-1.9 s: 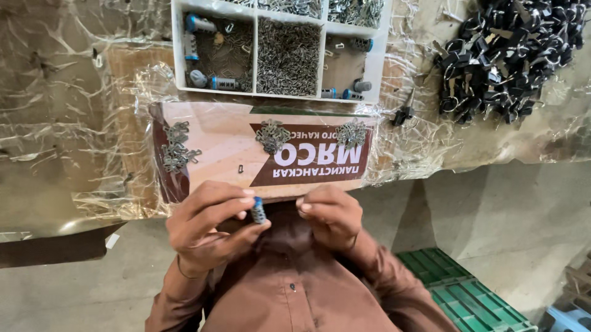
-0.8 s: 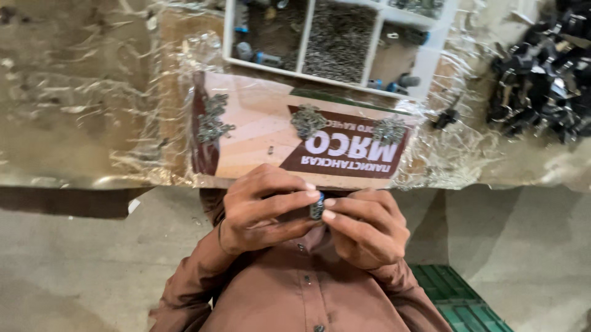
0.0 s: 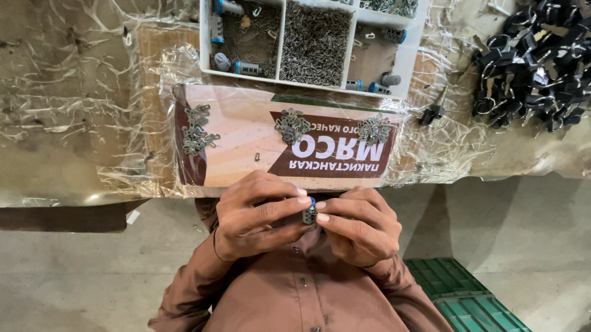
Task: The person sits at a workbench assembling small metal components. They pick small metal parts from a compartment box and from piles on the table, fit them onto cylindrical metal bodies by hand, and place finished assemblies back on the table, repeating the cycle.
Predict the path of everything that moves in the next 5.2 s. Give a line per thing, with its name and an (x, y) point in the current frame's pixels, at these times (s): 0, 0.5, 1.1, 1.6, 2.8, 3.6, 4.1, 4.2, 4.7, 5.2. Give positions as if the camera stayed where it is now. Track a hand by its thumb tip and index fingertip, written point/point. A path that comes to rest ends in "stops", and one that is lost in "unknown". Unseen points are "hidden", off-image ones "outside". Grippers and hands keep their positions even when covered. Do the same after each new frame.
grey lock cylinder with blue cap: (309, 211) (310, 205) (316, 209) (317, 218) (296, 201) (315, 203) (315, 194) (321, 193) (312, 198) (318, 202)
left hand: (312, 219)/(307, 199) (311, 217)/(305, 190) (317, 219)/(311, 199) (318, 225)/(314, 207) (302, 213)/(287, 187) (316, 217)/(311, 190) (313, 205)/(315, 187) (317, 206)/(319, 189) (316, 213)/(307, 187) (320, 215)/(312, 190)
right hand: (323, 209)/(323, 211) (334, 213)/(334, 203) (322, 210)/(324, 195) (321, 220)/(325, 204) (299, 191)/(316, 141) (324, 206)/(338, 204) (331, 203)/(341, 192) (331, 202)/(344, 188) (339, 176)/(367, 150) (328, 194)/(350, 174)

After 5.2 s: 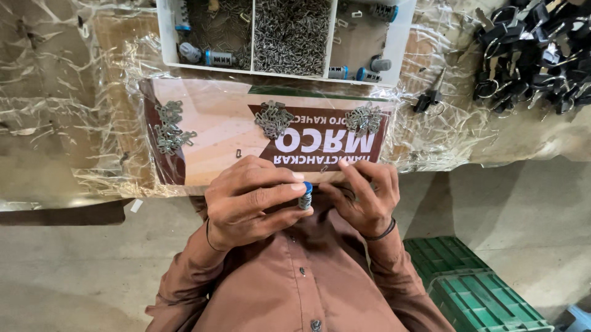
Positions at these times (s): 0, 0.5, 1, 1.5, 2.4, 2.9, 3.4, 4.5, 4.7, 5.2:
grey lock cylinder with blue cap: (306, 196) (315, 198) (318, 203) (323, 210) (315, 202) (321, 203) (323, 197) (309, 176) (310, 179) (306, 193)
key with black head: (428, 98) (428, 98) (428, 98) (428, 98) (428, 98) (428, 98) (428, 98) (417, 123) (371, 180) (317, 201)
left hand: (309, 209)/(298, 184) (317, 212)/(312, 187) (316, 215)/(313, 191) (321, 223)/(320, 202) (314, 215)/(312, 190) (316, 214)/(316, 189) (322, 209)/(319, 183) (303, 177)/(307, 166) (304, 181)/(307, 169) (300, 197)/(304, 184)
right hand: (322, 183)/(344, 162) (333, 219)/(342, 213) (322, 209)/(331, 206) (337, 198)/(346, 187) (318, 185)/(335, 153) (341, 196)/(351, 195) (337, 201)/(344, 204) (415, 124)/(430, 114) (382, 175)/(386, 160) (325, 192)/(330, 176)

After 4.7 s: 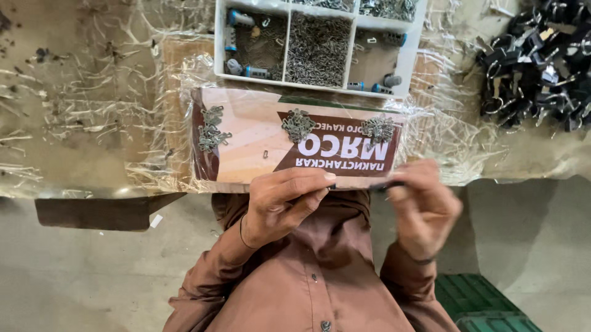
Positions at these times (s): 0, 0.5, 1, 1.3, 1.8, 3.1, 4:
grey lock cylinder with blue cap: (329, 186) (324, 199) (316, 193) hidden hidden hidden hidden
key with black head: (385, 186) (334, 201) (335, 197) hidden hidden hidden hidden
grey lock cylinder with blue cap: hidden hidden hidden hidden hidden (248, 32) (306, 142)
left hand: (322, 189)/(326, 177) (318, 204)/(323, 191) (296, 197)/(288, 186) (252, 174)/(238, 162) (259, 126)/(215, 92) (251, 57)/(250, 46) (301, 150)/(301, 123)
right hand: (395, 186)/(399, 173) (342, 200)/(347, 184) (339, 193)/(335, 178) (452, 122)/(492, 71) (341, 167)/(349, 156) (332, 171)/(338, 166) (326, 169)/(329, 152)

